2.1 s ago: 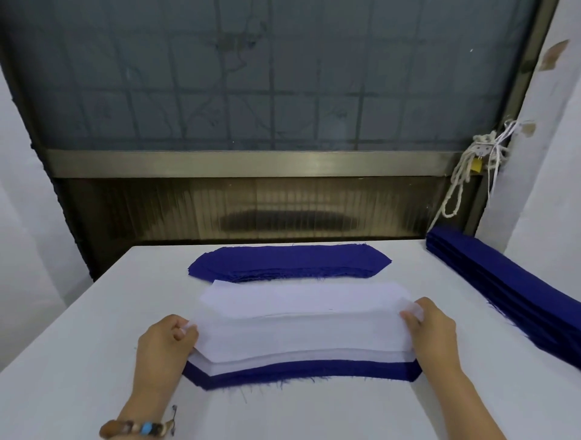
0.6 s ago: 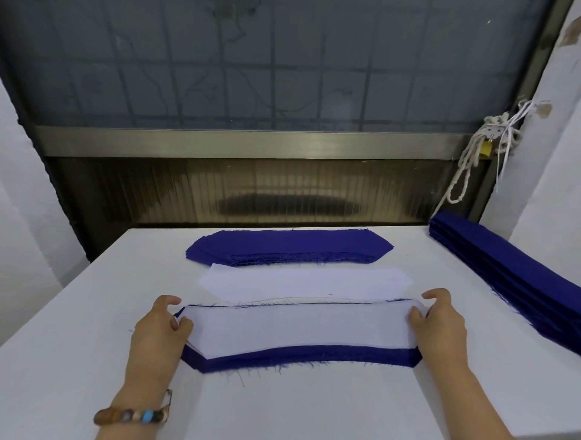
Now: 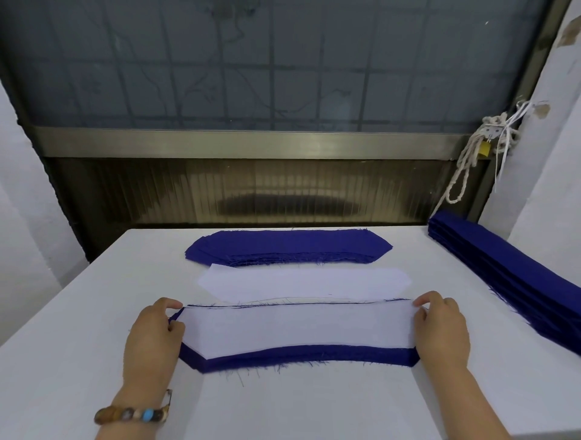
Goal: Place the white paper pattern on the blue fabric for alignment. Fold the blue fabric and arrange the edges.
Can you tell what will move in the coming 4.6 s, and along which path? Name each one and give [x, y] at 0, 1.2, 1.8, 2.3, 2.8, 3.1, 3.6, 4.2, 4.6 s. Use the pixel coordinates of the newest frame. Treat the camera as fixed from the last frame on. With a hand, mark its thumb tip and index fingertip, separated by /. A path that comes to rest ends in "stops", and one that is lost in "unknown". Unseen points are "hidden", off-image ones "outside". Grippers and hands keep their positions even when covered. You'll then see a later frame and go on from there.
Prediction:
left hand: [168, 325]/[180, 308] [223, 310]/[214, 319] [250, 237]/[253, 240] [252, 244]/[254, 240] [239, 243]/[217, 235] [235, 243]/[214, 235] [223, 242]/[208, 236] [221, 235]/[221, 222] [214, 239]/[223, 232]
right hand: [431, 312]/[421, 306] [378, 300]/[378, 304] [316, 245]/[313, 243] [304, 246]/[305, 242] [306, 244]/[306, 232] [307, 243]/[306, 232] [308, 244]/[307, 233] [309, 243]/[307, 234] [309, 245]/[314, 212]

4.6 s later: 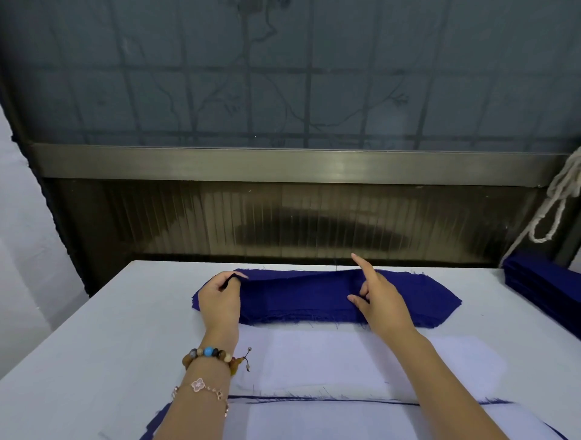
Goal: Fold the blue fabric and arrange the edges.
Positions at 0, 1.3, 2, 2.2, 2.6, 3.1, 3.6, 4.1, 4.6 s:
blue fabric piece: [324, 290] [333, 291] [334, 291] [335, 291] [338, 285] [330, 279] [331, 283] [341, 352] [344, 428]
left hand: [229, 283]/[240, 273] [224, 288]/[232, 275] [227, 283]/[230, 275] [227, 285]/[230, 275] [224, 283]/[225, 274] [215, 283]/[211, 278] [202, 287]/[199, 278] [182, 344]/[186, 335] [160, 404]/[166, 397]
right hand: [350, 295]/[356, 252] [441, 290]/[445, 291] [437, 286]/[448, 289] [436, 285]/[442, 297] [447, 278]/[448, 281] [438, 280]/[435, 284] [453, 285]/[449, 291] [505, 349]/[508, 367] [541, 425]/outside

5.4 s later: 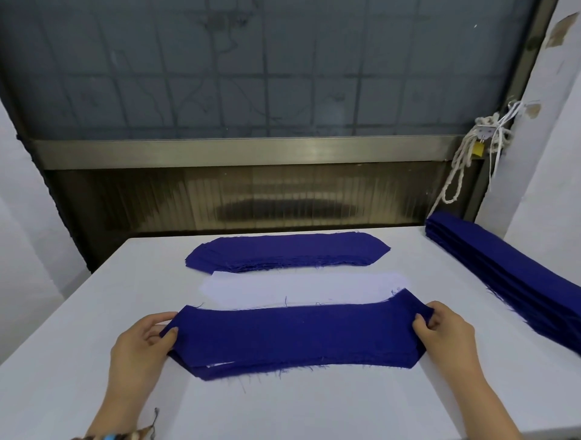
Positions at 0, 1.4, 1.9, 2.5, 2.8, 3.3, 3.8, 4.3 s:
blue fabric piece: [295, 333] [298, 334] [297, 334] [298, 334] [301, 335] [302, 343] stops
left hand: [173, 331]/[179, 319] [170, 332]/[177, 318] [177, 323]/[186, 310] [220, 350]/[223, 330] [223, 340]/[225, 331] [246, 258]/[254, 254] [265, 243]/[263, 236] [260, 239]/[255, 228]
right hand: [422, 319]/[423, 326] [423, 316]/[429, 305] [416, 312]/[406, 308] [382, 329]/[382, 322] [376, 320]/[381, 318] [327, 259]/[324, 260] [289, 245]/[289, 245] [290, 244]/[289, 235]

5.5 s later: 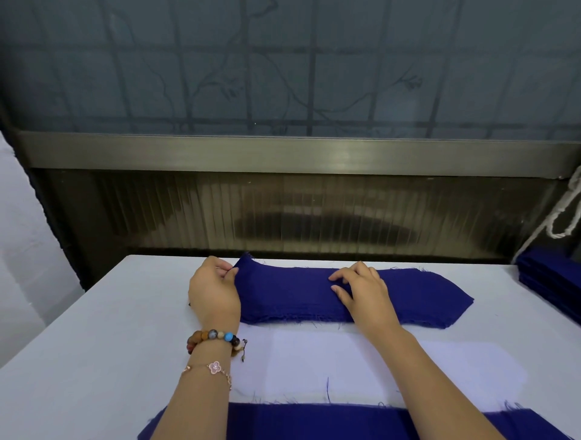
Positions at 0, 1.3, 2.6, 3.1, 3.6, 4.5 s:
blue fabric piece: [327, 291] [326, 287] [337, 285] [339, 285] [333, 277] [338, 373]
left hand: [228, 267]/[228, 269] [230, 262]/[230, 256] [227, 273]/[228, 270] [228, 267]/[224, 265] [221, 264]/[218, 264] [165, 344]/[164, 342]
right hand: [333, 282]/[331, 272] [333, 284]/[337, 251] [438, 281]/[450, 283] [455, 279]/[464, 283] [450, 270]/[449, 272] [519, 360]/[513, 365]

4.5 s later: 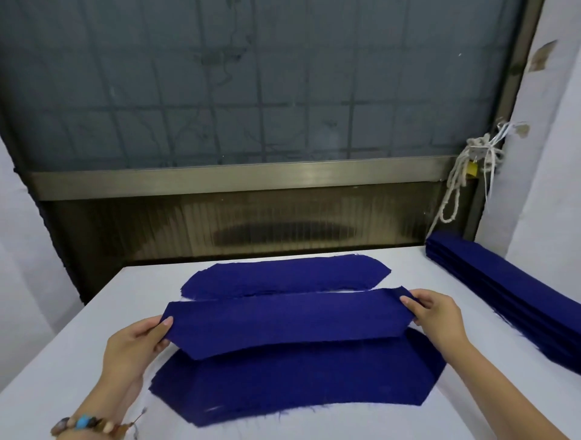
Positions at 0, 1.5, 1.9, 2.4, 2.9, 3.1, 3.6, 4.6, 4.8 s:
blue fabric piece: [289, 318] [299, 353] [298, 364] [298, 370] stops
left hand: [168, 316]/[167, 316] [172, 351]/[170, 360] [173, 356]/[166, 371] [179, 364]/[166, 375] [176, 362]/[166, 372] [176, 361]/[166, 371] [162, 367]/[173, 358] [200, 352]/[178, 371] [207, 331]/[197, 349]
right hand: [402, 297]/[398, 301] [418, 313]/[418, 318] [423, 328]/[432, 335] [414, 330]/[429, 341] [413, 331]/[427, 339] [416, 332]/[428, 340] [421, 332]/[418, 332] [393, 334]/[403, 341] [376, 324]/[380, 331]

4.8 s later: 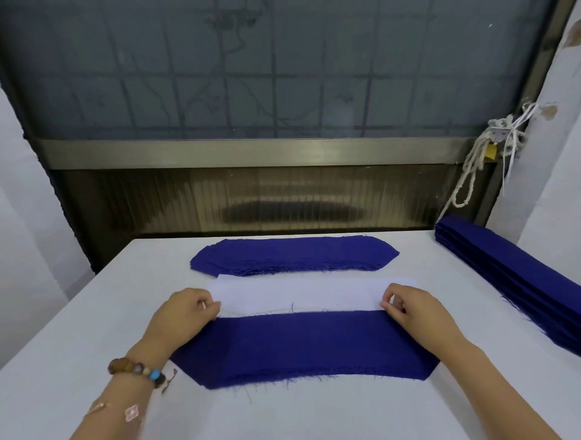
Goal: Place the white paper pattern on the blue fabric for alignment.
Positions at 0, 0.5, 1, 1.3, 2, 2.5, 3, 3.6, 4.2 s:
white paper pattern: [311, 293] [311, 293] [311, 293] [311, 293] [311, 291] [311, 291] [311, 290] [315, 292] [312, 281]
left hand: [217, 302]/[207, 319] [243, 286]/[244, 287] [244, 283]/[233, 272] [241, 282]/[237, 272] [237, 284]/[236, 284] [223, 282]/[225, 280] [224, 286]/[227, 283] [223, 286]/[226, 282] [212, 273]/[211, 272]
right hand: [384, 303]/[388, 309] [324, 287]/[322, 286] [318, 288]/[317, 272] [318, 288]/[317, 273] [319, 288]/[317, 276] [319, 289]/[319, 267] [339, 284]/[340, 277] [405, 284]/[417, 278] [406, 265]/[410, 272]

